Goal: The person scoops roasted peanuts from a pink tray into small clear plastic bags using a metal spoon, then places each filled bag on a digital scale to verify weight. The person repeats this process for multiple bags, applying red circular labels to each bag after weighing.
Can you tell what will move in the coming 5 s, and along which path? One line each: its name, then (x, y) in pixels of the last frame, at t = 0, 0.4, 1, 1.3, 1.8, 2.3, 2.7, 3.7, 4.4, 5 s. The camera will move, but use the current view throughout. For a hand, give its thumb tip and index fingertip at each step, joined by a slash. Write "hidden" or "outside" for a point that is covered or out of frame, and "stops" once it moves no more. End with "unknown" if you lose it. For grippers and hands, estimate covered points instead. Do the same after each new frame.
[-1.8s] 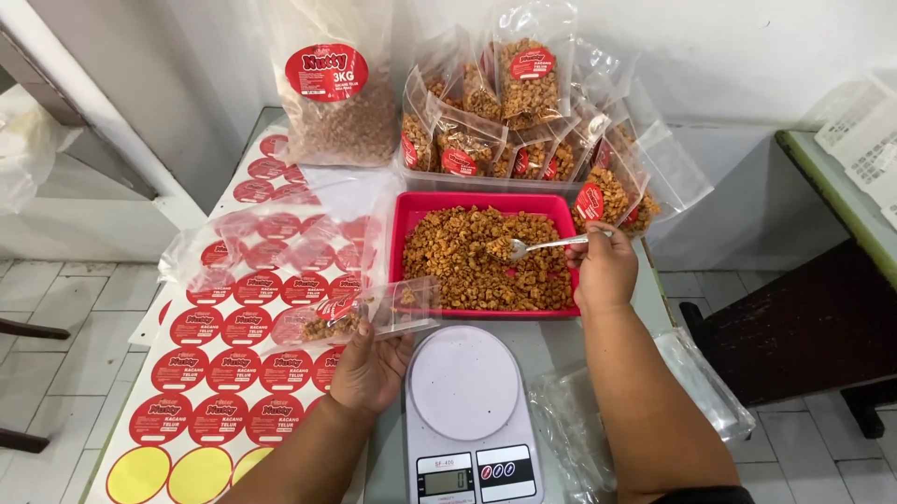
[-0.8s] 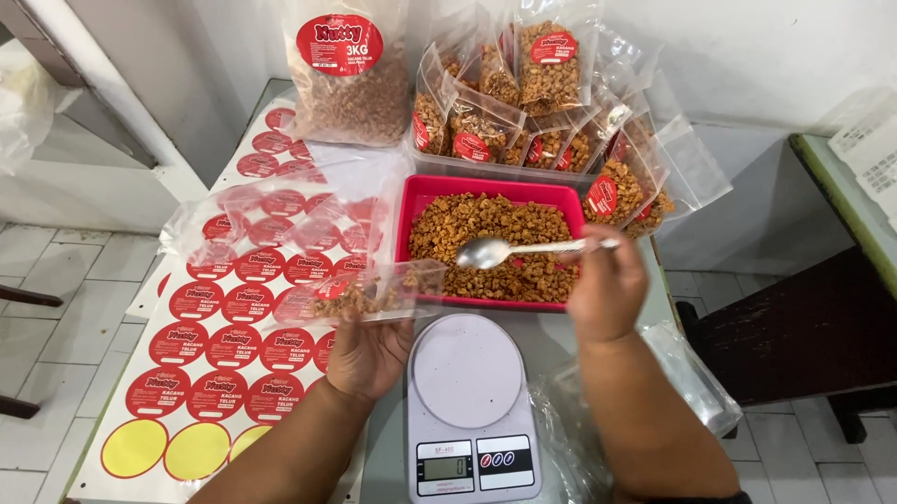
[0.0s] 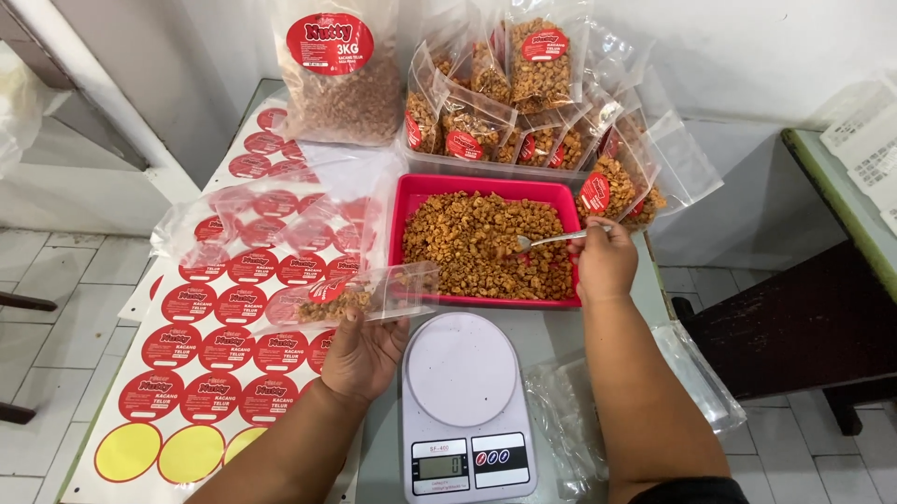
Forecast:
metal spoon: (549, 239) (549, 239) (532, 240) (494, 266) (548, 229) (524, 242) (495, 263) (548, 240) (533, 237) (473, 268)
left hand: (349, 307)/(384, 279) (348, 307)/(381, 279) (353, 306)/(381, 277) (360, 306)/(392, 282) (286, 297)/(355, 269) (307, 301)/(374, 273) (317, 304)/(380, 278) (335, 305)/(383, 279) (359, 300)/(366, 274) (356, 299)/(373, 273)
right hand: (593, 226)/(590, 219) (591, 226)/(590, 220) (576, 219)/(573, 210) (540, 238)/(531, 231) (598, 232)/(591, 217) (555, 226)/(544, 217) (531, 242)/(518, 236) (586, 223)/(576, 214) (581, 218)/(577, 208) (513, 267)/(507, 267)

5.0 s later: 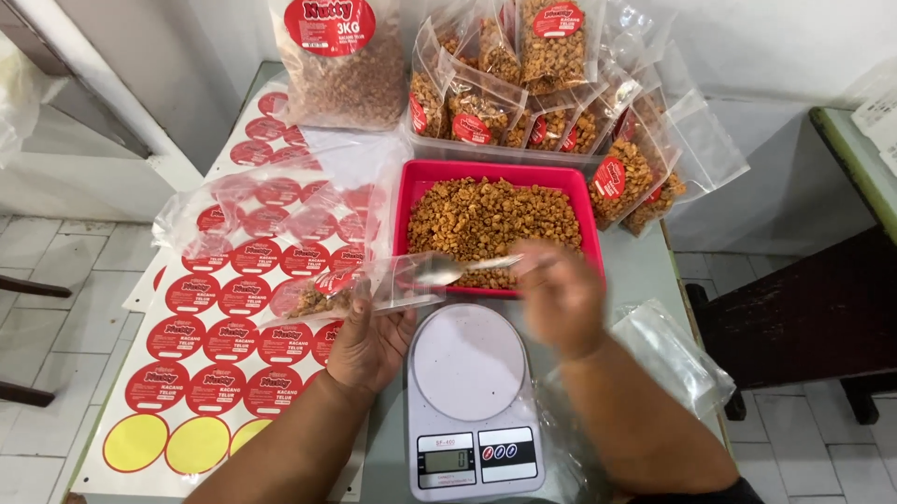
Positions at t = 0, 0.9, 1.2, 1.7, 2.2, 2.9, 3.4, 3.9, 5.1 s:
metal spoon: (479, 265) (565, 230) (562, 226) (567, 224) (558, 225) (538, 236) (473, 262) (484, 235) (483, 243)
left hand: (357, 296)/(376, 268) (358, 297)/(369, 276) (355, 296)/(379, 273) (356, 295)/(393, 271) (362, 296)/(397, 273) (373, 298)/(399, 276) (366, 299)/(389, 274) (359, 300)/(390, 274) (337, 290)/(373, 269)
right hand: (521, 264)/(515, 263) (591, 214)/(585, 208) (595, 217)/(587, 209) (612, 214)/(609, 206) (603, 212)/(599, 205) (590, 212)/(587, 205) (539, 257)/(530, 245) (511, 243)/(503, 232) (518, 238)/(509, 231)

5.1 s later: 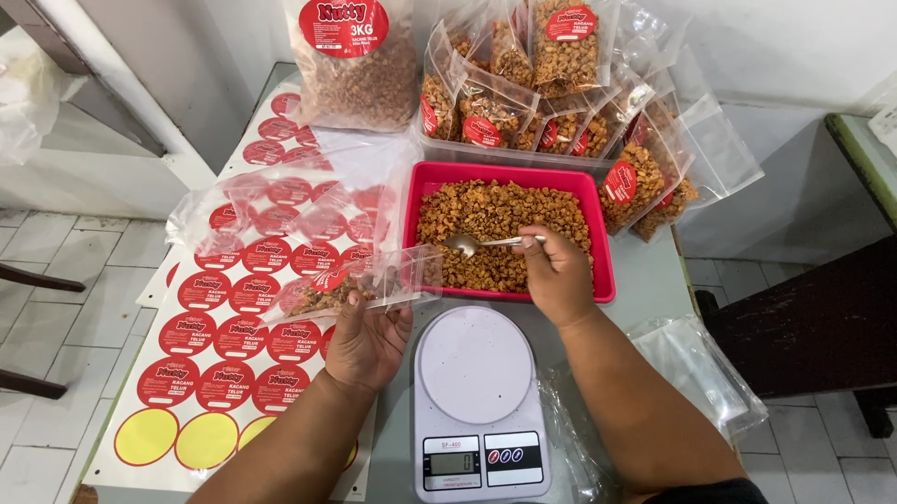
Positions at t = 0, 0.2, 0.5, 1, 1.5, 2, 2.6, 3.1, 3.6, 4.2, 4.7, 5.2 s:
metal spoon: (493, 244) (483, 248) (499, 247) (523, 237) (506, 244) (535, 237) (536, 241) (538, 238) (547, 237) (555, 234) (547, 236) (501, 261)
left hand: (347, 287)/(383, 268) (350, 288)/(385, 269) (355, 292)/(388, 274) (361, 291)/(390, 273) (364, 291)/(393, 275) (355, 290)/(389, 275) (375, 292)/(400, 276) (380, 295)/(400, 280) (374, 296)/(400, 282) (382, 295)/(402, 287) (382, 294)/(404, 278) (379, 297)/(409, 277)
right hand: (528, 239)/(520, 232) (517, 243)/(508, 237) (541, 234)/(535, 228) (571, 221)/(568, 214) (551, 247)/(542, 236) (560, 228)/(553, 221) (552, 232)/(550, 227) (552, 233)/(550, 230) (572, 229)/(567, 220) (588, 225)/(591, 219) (584, 227)/(585, 219) (533, 252)/(533, 240)

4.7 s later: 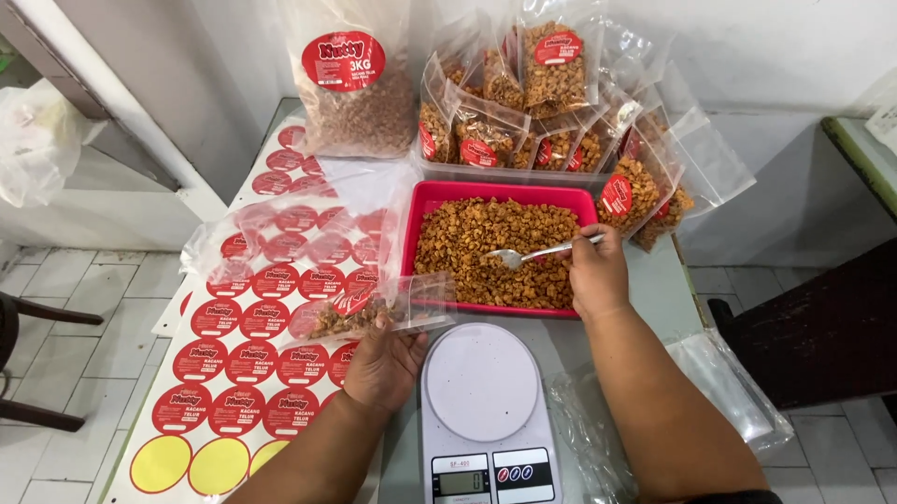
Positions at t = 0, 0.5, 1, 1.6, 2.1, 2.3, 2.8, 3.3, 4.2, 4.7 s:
metal spoon: (544, 252) (496, 278) (531, 259) (543, 249) (464, 290) (538, 253) (538, 256) (545, 251) (546, 250) (453, 295)
left hand: (383, 314)/(405, 299) (380, 318)/(409, 297) (370, 315)/(408, 299) (380, 319)/(401, 301) (385, 317)/(417, 293) (377, 319)/(410, 296) (381, 317)/(411, 300) (376, 314)/(409, 300) (388, 322)/(410, 316) (376, 320)/(411, 303)
right hand: (578, 241)/(580, 233) (527, 268)/(526, 256) (548, 253)/(549, 244) (578, 239)/(576, 235) (499, 286)/(494, 280) (576, 249)/(569, 253) (563, 247)/(561, 242) (580, 241)/(581, 233) (587, 236)/(589, 229) (498, 293)/(493, 286)

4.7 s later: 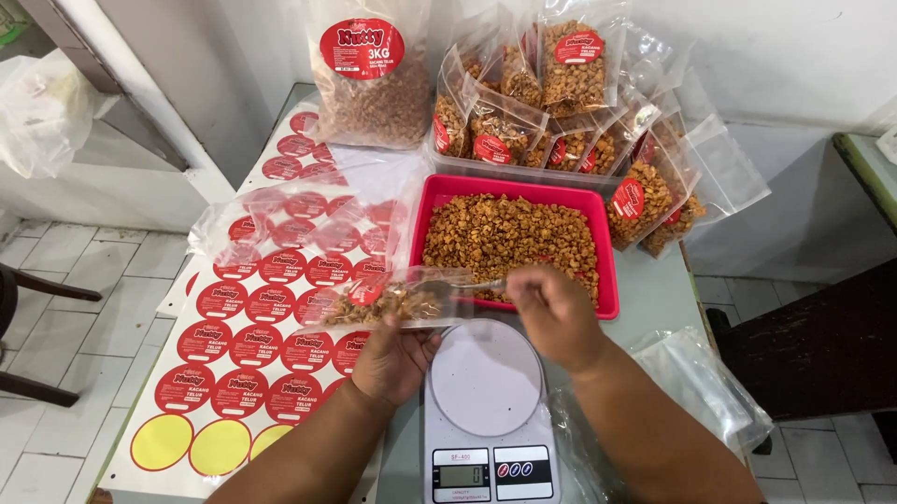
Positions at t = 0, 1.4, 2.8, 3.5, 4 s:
metal spoon: (465, 288) (530, 269) (565, 255) (564, 248) (566, 247)
left hand: (387, 309)/(421, 295) (368, 311)/(411, 294) (368, 310)/(411, 293) (379, 311)/(418, 297) (387, 310)/(417, 304)
right hand: (511, 289)/(506, 282) (555, 256)/(555, 251) (599, 239)/(597, 231) (587, 239)/(584, 235) (601, 236)/(603, 231)

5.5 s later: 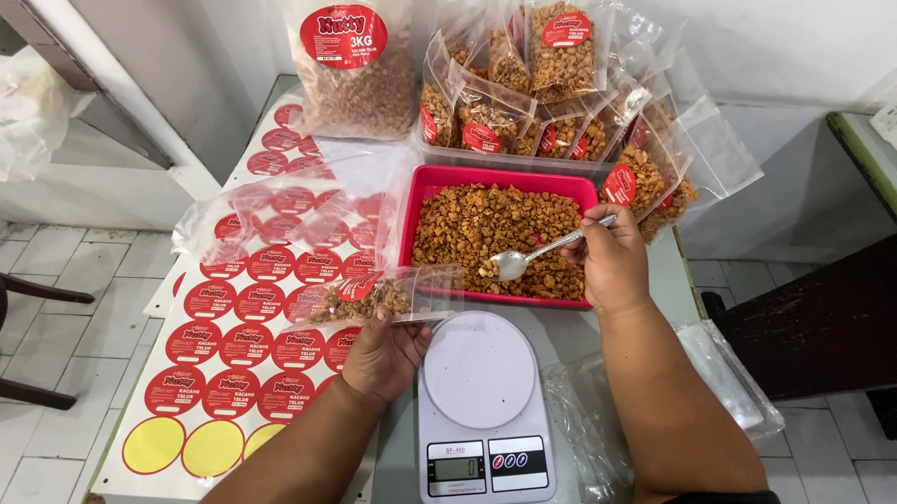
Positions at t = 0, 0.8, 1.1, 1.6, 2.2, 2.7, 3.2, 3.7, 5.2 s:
metal spoon: (549, 246) (557, 243) (545, 240) (553, 236) (556, 235) (521, 256) (461, 292) (557, 241) (551, 236)
left hand: (381, 302)/(414, 300) (376, 307)/(414, 293) (377, 308)/(413, 297) (379, 306)/(414, 294) (381, 305)/(418, 292) (387, 305)/(419, 291) (338, 305)/(400, 285) (344, 307)/(406, 288) (361, 309)/(410, 287)
right hand: (586, 223)/(591, 214) (576, 231)/(574, 221) (579, 229)/(581, 222) (595, 223)/(598, 218) (597, 222)/(602, 215) (562, 235)/(563, 225) (534, 316)/(534, 319) (579, 224)/(574, 222) (577, 228)/(577, 220)

